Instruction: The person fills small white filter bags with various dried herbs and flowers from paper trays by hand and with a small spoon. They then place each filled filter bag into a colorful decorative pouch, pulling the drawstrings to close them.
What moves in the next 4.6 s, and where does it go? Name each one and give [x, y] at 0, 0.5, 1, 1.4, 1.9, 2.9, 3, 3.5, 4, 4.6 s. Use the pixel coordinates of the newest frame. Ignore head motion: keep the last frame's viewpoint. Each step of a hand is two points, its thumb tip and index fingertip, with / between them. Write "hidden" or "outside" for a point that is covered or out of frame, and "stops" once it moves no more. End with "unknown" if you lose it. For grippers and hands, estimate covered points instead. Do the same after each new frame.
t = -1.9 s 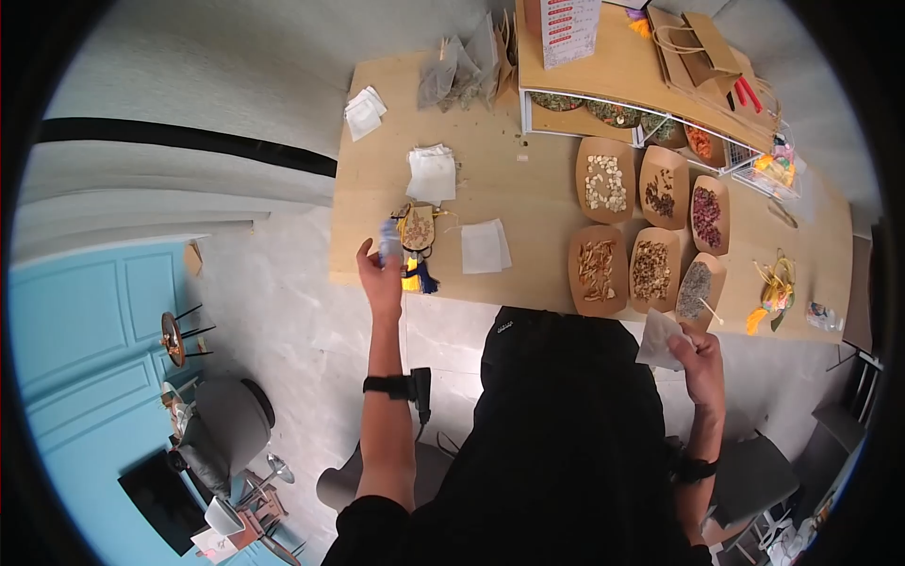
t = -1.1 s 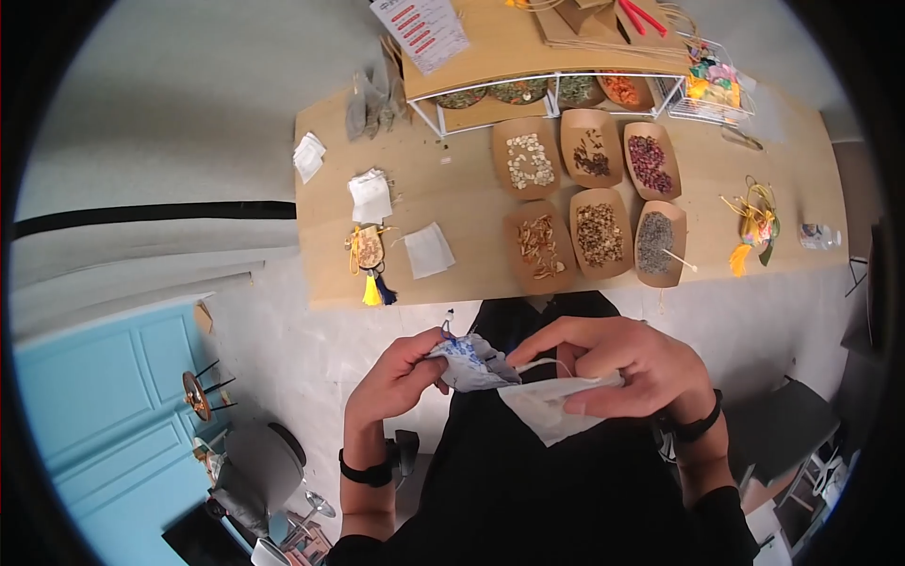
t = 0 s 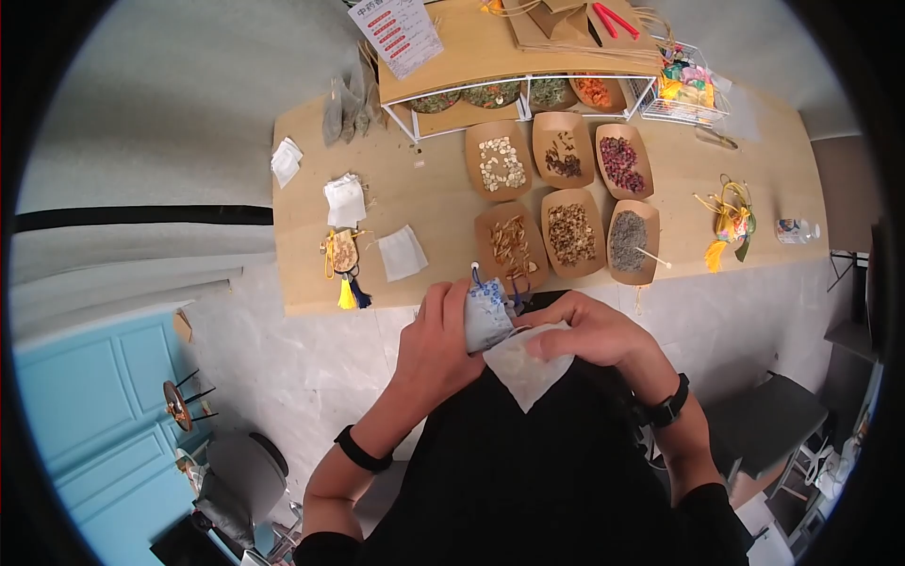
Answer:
blue and white drawstring pouch: [485, 317] [500, 341] [481, 328] [495, 323] [505, 333] [473, 356] [477, 352] [489, 354] [482, 342] [480, 353]
filled white filter bag: [529, 365] [522, 378] [559, 298] [539, 325] [554, 322] [512, 350] [512, 349] [516, 343] [500, 325] [483, 341]
left hand: [492, 341]/[469, 280] [496, 367]/[503, 318] [492, 346]/[478, 302] [515, 331]/[490, 286] [517, 360]/[505, 300] [479, 392]/[492, 372] [488, 383]/[498, 356] [500, 386]/[512, 349] [505, 368]/[514, 329] [503, 370]/[510, 324]
right hand: [528, 340]/[507, 331] [515, 377]/[532, 377] [569, 315]/[577, 320] [555, 339]/[569, 339] [546, 329]/[546, 321] [520, 364]/[503, 351] [520, 356]/[505, 342] [519, 358]/[515, 340] [528, 327]/[525, 314] [533, 379]/[504, 338]

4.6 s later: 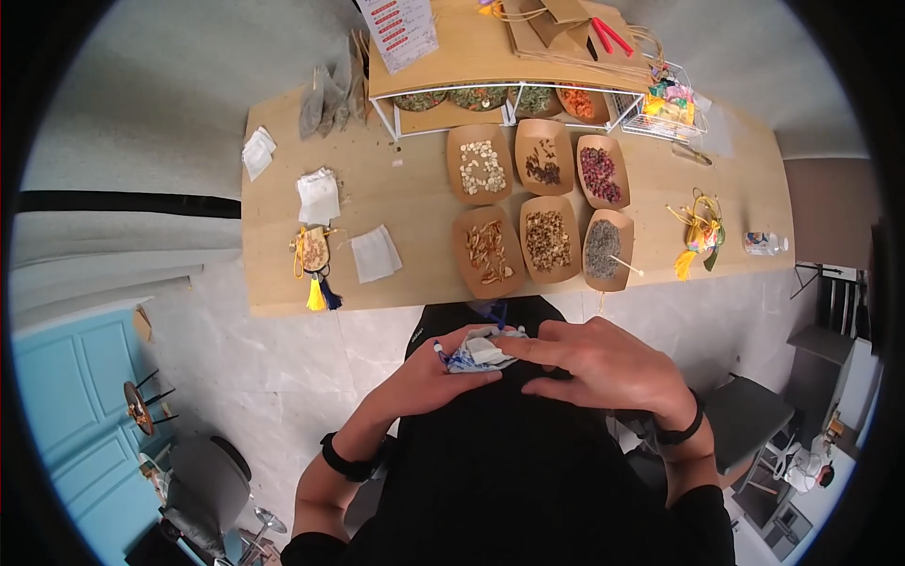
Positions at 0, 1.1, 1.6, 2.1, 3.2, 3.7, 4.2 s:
blue and white drawstring pouch: [474, 359] [467, 353] [482, 370] [475, 363] [485, 355] [486, 346] [491, 348]
right hand: [534, 385]/[505, 346] [511, 362]/[498, 344] [527, 407]/[500, 360] [519, 434]/[485, 371] [533, 417]/[492, 356] [536, 381]/[521, 343] [535, 379]/[535, 355]

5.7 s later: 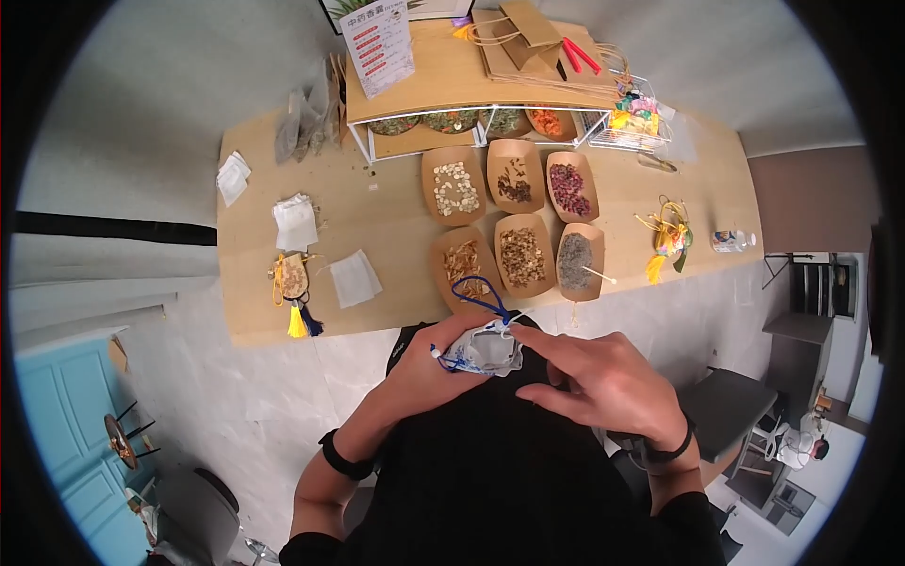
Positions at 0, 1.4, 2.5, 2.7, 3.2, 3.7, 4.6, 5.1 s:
blue and white drawstring pouch: [478, 352] [468, 341] [555, 314] [602, 295] [632, 273] [664, 295] [664, 276] [670, 236]
left hand: [493, 373]/[495, 318] [487, 363]/[488, 320] [563, 291]/[575, 288] [614, 265]/[624, 271] [636, 229]/[646, 238] [692, 272]/[685, 282] [665, 215]/[667, 224] [526, 284]/[514, 282]
right hand: [528, 395]/[518, 325] [507, 362]/[500, 341] [616, 330]/[620, 307] [648, 310]/[649, 288] [675, 304]/[677, 304] [712, 269]/[710, 289] [678, 282]/[677, 262] [678, 234]/[677, 230]

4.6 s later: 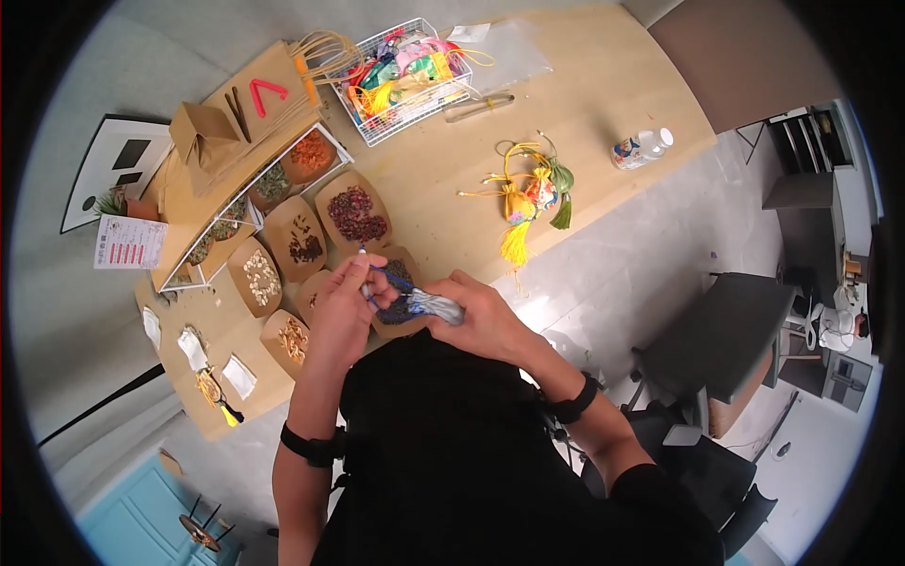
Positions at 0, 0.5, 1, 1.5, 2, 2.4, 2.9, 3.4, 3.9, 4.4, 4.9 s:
blue and white drawstring pouch: [436, 306] [499, 206] [486, 212] [502, 206] [520, 200] stops
small white filter bag: [238, 376] [238, 376] [238, 376] [238, 376] [238, 376] [238, 376] [238, 376] [233, 369] [233, 380] [235, 414] [282, 436]
left hand: [351, 257]/[371, 258] [299, 368]/[304, 360] [343, 434]/[343, 430] [341, 431]/[345, 428] [334, 446]/[338, 445] [312, 447]/[324, 457] [237, 405]/[237, 405] [242, 372]/[234, 373] [228, 384]/[229, 384] [225, 426]/[223, 422] [268, 437]/[270, 430]
right hand: [432, 323]/[423, 294] [480, 214]/[494, 200] [476, 226]/[497, 202] [490, 213]/[517, 178] [501, 207]/[518, 185] [426, 251]/[430, 252] [403, 364]/[406, 359] [389, 390]/[393, 384] [371, 379]/[374, 372] [302, 411]/[303, 397] [280, 435]/[284, 429]

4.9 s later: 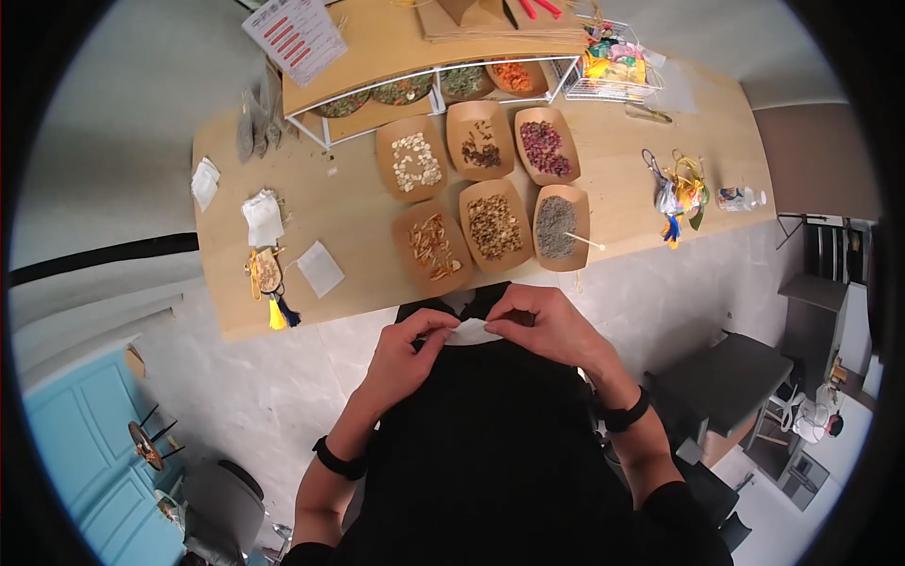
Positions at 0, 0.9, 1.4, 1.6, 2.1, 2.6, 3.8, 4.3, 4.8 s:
small white filter bag: [471, 333] [530, 295] [511, 277] [502, 269] [493, 257] [499, 258] [497, 240] [501, 231] [499, 231]
left hand: [444, 332]/[452, 322] [521, 307]/[535, 288] [510, 299]/[511, 290] [506, 291]/[505, 284] [495, 274]/[494, 266] [490, 274]/[493, 263] [484, 255]/[490, 245] [488, 244]/[492, 235] [488, 247]/[492, 238]
right hand: [492, 326]/[492, 321] [553, 290]/[558, 277] [533, 287]/[538, 276] [522, 287]/[527, 278] [513, 263]/[518, 257] [522, 258]/[517, 256] [506, 225]/[502, 214] [511, 213]/[509, 210] [514, 216]/[502, 216]

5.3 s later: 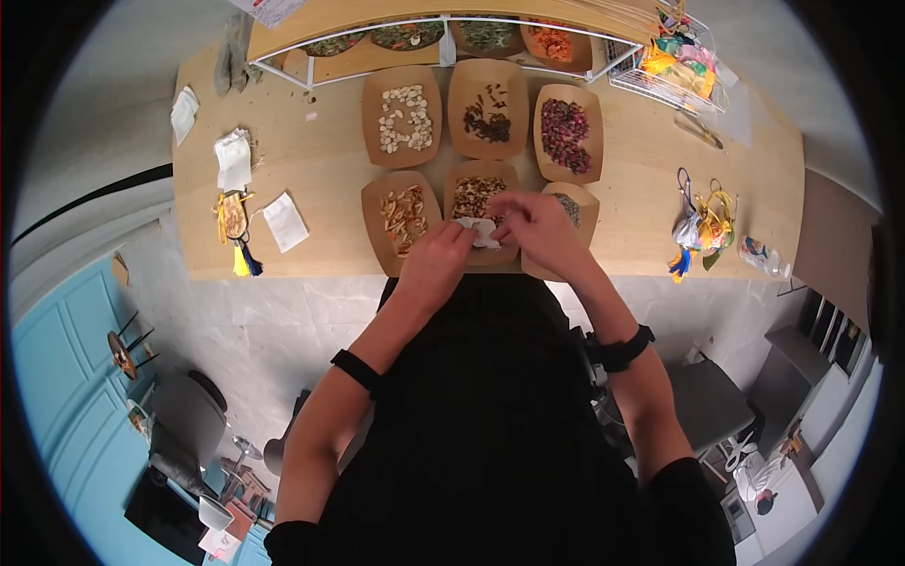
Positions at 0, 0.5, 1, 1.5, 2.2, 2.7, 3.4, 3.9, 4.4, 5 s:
right hand: [511, 215]/[494, 206] [499, 214]/[496, 199] [488, 237]/[485, 226] [502, 210]/[496, 196] [501, 222]/[500, 213] [490, 238]/[484, 225] [485, 216]/[482, 192] [486, 216]/[488, 206] [490, 214]/[480, 211] [488, 220]/[482, 204]

